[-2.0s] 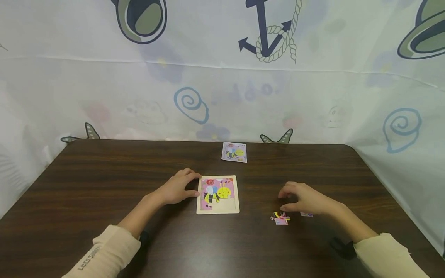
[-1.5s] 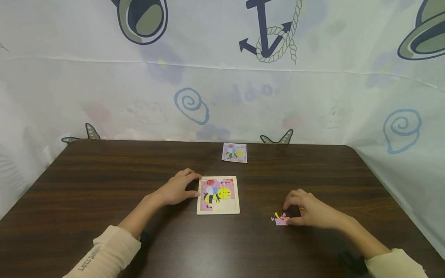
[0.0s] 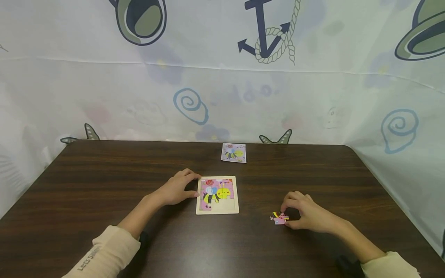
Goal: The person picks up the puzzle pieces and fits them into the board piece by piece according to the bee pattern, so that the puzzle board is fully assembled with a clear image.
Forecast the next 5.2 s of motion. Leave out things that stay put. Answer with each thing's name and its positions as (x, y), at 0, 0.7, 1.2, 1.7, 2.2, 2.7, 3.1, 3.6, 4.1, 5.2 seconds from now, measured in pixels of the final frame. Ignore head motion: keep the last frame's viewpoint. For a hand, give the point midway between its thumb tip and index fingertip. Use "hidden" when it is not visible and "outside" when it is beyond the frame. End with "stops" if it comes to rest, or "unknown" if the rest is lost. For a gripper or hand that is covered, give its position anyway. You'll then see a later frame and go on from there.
pink puzzle piece with yellow and black stripes: (280, 219) (279, 218) (278, 216) (267, 210) (252, 206) (235, 204) (223, 204) (217, 206) stops
right hand: (277, 219) (277, 218) (276, 216) (266, 211) (251, 207) (234, 205) (223, 205) (217, 208) stops

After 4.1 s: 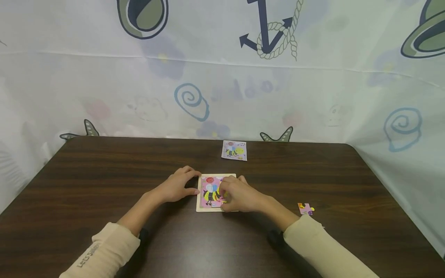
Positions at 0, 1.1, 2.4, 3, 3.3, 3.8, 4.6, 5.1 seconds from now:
right hand: (217, 203) (217, 203) (216, 203) (216, 204) (217, 202) (230, 197) (272, 194) (294, 202)

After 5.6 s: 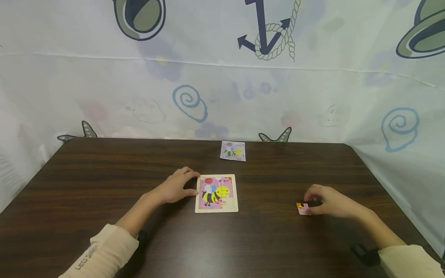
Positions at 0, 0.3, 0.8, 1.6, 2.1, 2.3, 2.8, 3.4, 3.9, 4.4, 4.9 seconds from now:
pink puzzle piece with orange corner: (303, 208) (303, 209) (300, 207) (297, 205) (297, 205) (296, 205) (296, 205) (292, 202) (274, 200) (247, 199) (230, 201)
right hand: (298, 207) (300, 210) (296, 206) (293, 207) (294, 208) (293, 207) (293, 208) (291, 205) (272, 202) (246, 201) (228, 202)

